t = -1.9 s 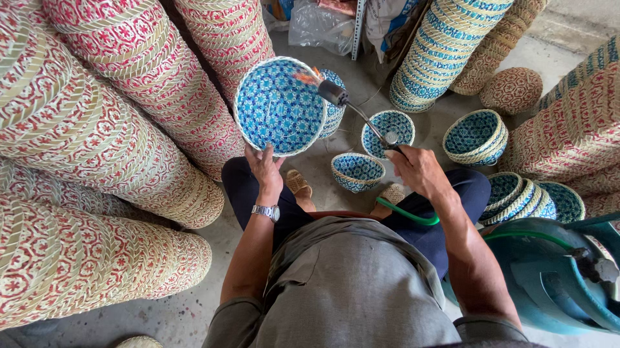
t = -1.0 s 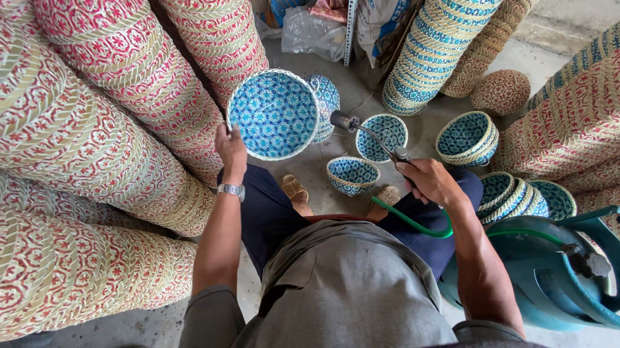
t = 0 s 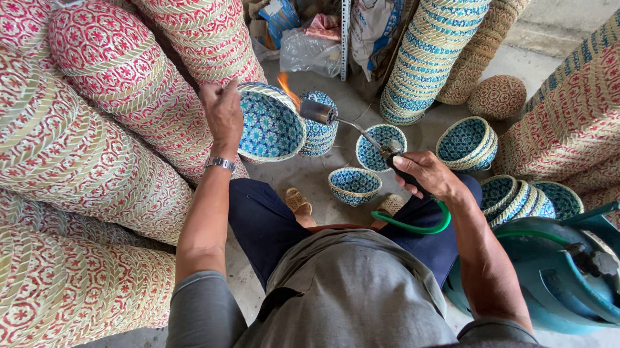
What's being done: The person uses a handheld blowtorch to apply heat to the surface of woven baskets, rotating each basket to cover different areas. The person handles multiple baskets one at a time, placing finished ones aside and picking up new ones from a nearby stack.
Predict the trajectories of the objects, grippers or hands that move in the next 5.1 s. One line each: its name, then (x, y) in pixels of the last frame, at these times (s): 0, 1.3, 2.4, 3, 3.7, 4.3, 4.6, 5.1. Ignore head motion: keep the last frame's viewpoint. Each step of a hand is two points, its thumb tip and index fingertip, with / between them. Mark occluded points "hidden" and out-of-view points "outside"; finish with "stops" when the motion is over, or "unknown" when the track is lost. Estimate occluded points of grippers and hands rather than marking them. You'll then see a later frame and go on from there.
gas blowtorch with green hose: (369, 137) (366, 130) (358, 150) (364, 126) (367, 113) (383, 75) (376, 73) (370, 71)
blue patterned woven basket: (267, 123) (274, 136) (252, 108) (264, 114) (287, 127) (298, 97) (304, 92) (303, 97)
left hand: (238, 90)/(237, 78) (242, 128)/(245, 123) (219, 140)/(230, 124) (228, 124)/(232, 120) (253, 126)/(256, 124) (270, 105)/(275, 97) (278, 98)/(284, 92) (292, 99)/(273, 99)
right hand: (395, 157)/(400, 180) (391, 146)/(398, 168) (382, 167)/(390, 186) (388, 148)/(395, 167) (390, 129)/(400, 148) (393, 95)/(392, 113) (386, 92)/(384, 109) (379, 88)/(379, 104)

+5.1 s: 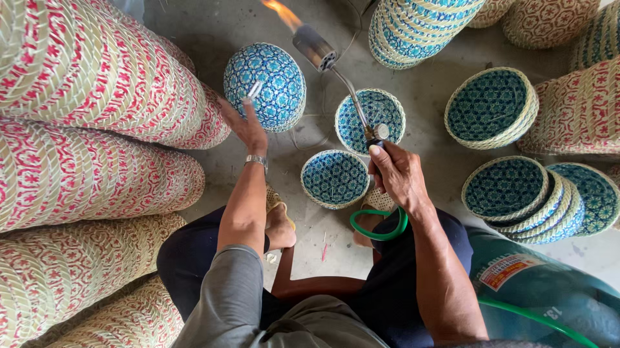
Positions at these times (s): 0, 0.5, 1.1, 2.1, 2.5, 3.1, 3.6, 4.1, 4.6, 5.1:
gas blowtorch with green hose: (357, 106) (361, 105) (359, 122) (428, 152) (436, 144) (429, 144) (402, 145) (360, 249) (342, 274) (344, 282)
blue patterned woven basket: (263, 84) (272, 167) stops
blue patterned woven basket: (335, 179) (335, 179) (306, 205) (325, 257) (322, 250) (330, 248) (313, 194) (224, 145) (172, 144) (169, 151)
left hand: (246, 101)/(219, 99) (336, 174)/(326, 146) (319, 224)/(316, 216) (326, 279)/(316, 276) (323, 271)/(317, 270) (330, 270)/(320, 271) (297, 224)/(298, 223) (145, 211)/(161, 190) (105, 239)/(124, 206) (72, 252)/(94, 211)
right hand: (372, 147)/(372, 166) (372, 141)/(371, 158) (372, 156)/(377, 175) (410, 192)/(410, 198) (420, 186)/(421, 196) (417, 188)/(417, 197) (405, 181)/(404, 196) (400, 296)/(413, 304) (380, 317)/(394, 319) (386, 326)/(399, 329)

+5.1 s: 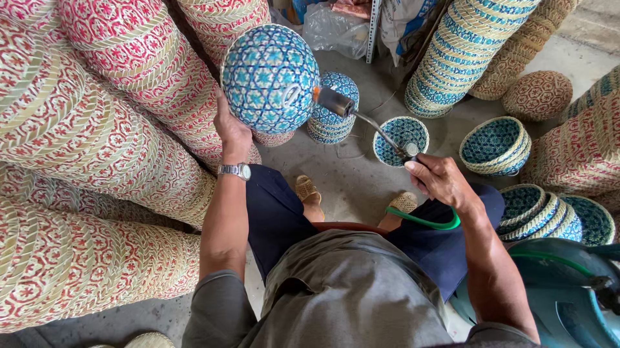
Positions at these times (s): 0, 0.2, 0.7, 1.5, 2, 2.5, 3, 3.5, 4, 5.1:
gas blowtorch with green hose: (384, 134) (382, 145) (385, 120) (363, 144) (407, 101) (389, 114) (386, 79) (382, 95) (410, 88) (405, 96)
blue patterned woven basket: (270, 79) (274, 82) (288, 99) (283, 90) (296, 88) (255, 72) (284, 76) (307, 90) (319, 101) (347, 142)
left hand: (216, 93)/(231, 81) (221, 90)/(237, 89) (252, 91)/(253, 111) (258, 104)/(266, 93) (260, 100)/(272, 100) (285, 116)/(282, 112) (293, 134)/(293, 132) (309, 149)/(314, 141) (338, 159)/(336, 150) (306, 140)/(311, 137)
right hand: (409, 167)/(417, 183) (407, 169)/(416, 184) (407, 152)/(416, 167) (389, 171)/(400, 180) (426, 126)/(431, 149) (409, 140)/(421, 154) (403, 109)/(414, 122) (398, 127)/(407, 135) (384, 129)/(401, 140) (411, 131)/(421, 138)

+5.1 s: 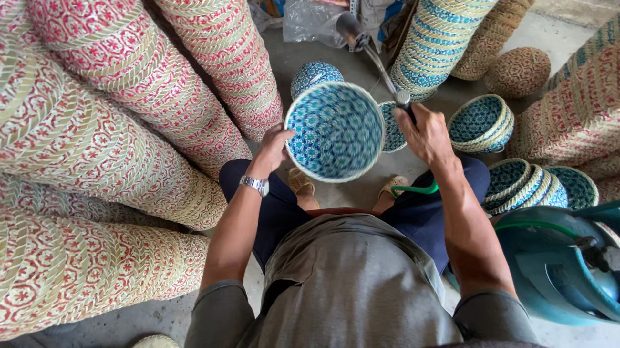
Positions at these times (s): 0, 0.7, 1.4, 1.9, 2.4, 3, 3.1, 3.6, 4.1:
gas blowtorch with green hose: (387, 79) (337, 139) (336, 115) (364, 121) (374, 103) (451, 87) (437, 92) (465, 92) (389, 131)
blue patterned woven basket: (334, 131) (284, 86) (270, 90) (252, 77) (267, 90) (262, 87) (262, 83) (280, 99) (263, 90)
left hand: (294, 132)/(298, 129) (272, 132)/(259, 119) (271, 139)/(253, 128) (256, 127)/(235, 114) (250, 131)/(241, 118) (235, 129)/(226, 112) (234, 126)/(223, 106) (217, 133)/(204, 114) (227, 127)/(215, 111)
right hand: (395, 114)/(406, 121) (359, 159)/(367, 156) (356, 148)/(367, 147) (384, 157)/(391, 163) (389, 130)/(399, 147) (455, 125)/(447, 145) (445, 130)/(441, 150) (465, 129)/(452, 143) (412, 161)/(419, 178)

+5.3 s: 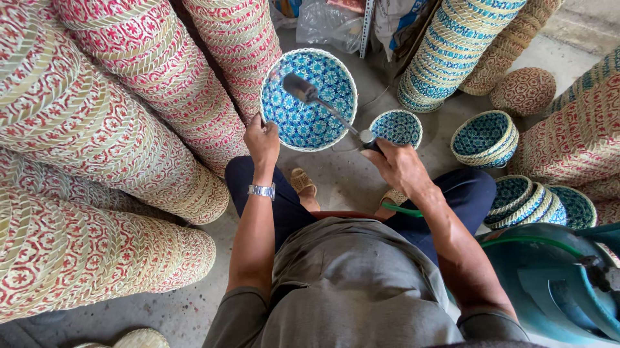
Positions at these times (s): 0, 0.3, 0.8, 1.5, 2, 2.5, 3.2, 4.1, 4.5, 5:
gas blowtorch with green hose: (347, 125) (385, 147) (348, 126) (404, 83) (398, 93) (409, 59) (389, 57) (387, 61) (392, 58) (394, 55)
blue patterned woven basket: (308, 100) (284, 91) (313, 105) (340, 123) (352, 137) (328, 80) (315, 83) (320, 73) stops
left hand: (269, 121)/(269, 116) (250, 119)/(248, 112) (276, 125)/(276, 119) (310, 144)/(305, 132) (352, 171)/(353, 157) (300, 81)/(303, 78) (294, 86)/(291, 93) (322, 62)/(314, 50) (331, 65)/(320, 45) (410, 136)/(397, 124)
right hand: (369, 154)/(377, 151) (405, 174)/(413, 190) (370, 153)/(378, 159) (390, 117)/(402, 125) (392, 122)/(399, 129) (402, 85)/(405, 97) (386, 83)/(394, 92) (384, 83)/(392, 91) (388, 80)/(396, 89) (391, 76)/(401, 79)

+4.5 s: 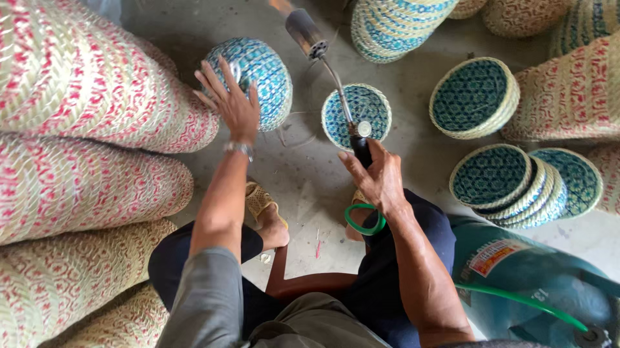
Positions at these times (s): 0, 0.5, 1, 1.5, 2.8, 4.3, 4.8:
gas blowtorch with green hose: (345, 104) (346, 98) (358, 98) (380, 107) (335, 302) (316, 332) (312, 338)
blue patterned woven basket: (356, 117) (356, 117) (359, 118) (309, 210) (144, 234) (114, 222) (154, 257)
left hand: (258, 82)/(227, 59) (392, 136)/(374, 113) (373, 149)/(370, 146) (294, 207)/(294, 212) (24, 307)/(61, 294) (8, 319)/(32, 267) (66, 317)/(92, 304)
right hand: (341, 155)/(358, 153) (346, 149)/(364, 139) (356, 147)/(373, 134) (372, 156)/(390, 159) (376, 342)/(389, 342) outside outside

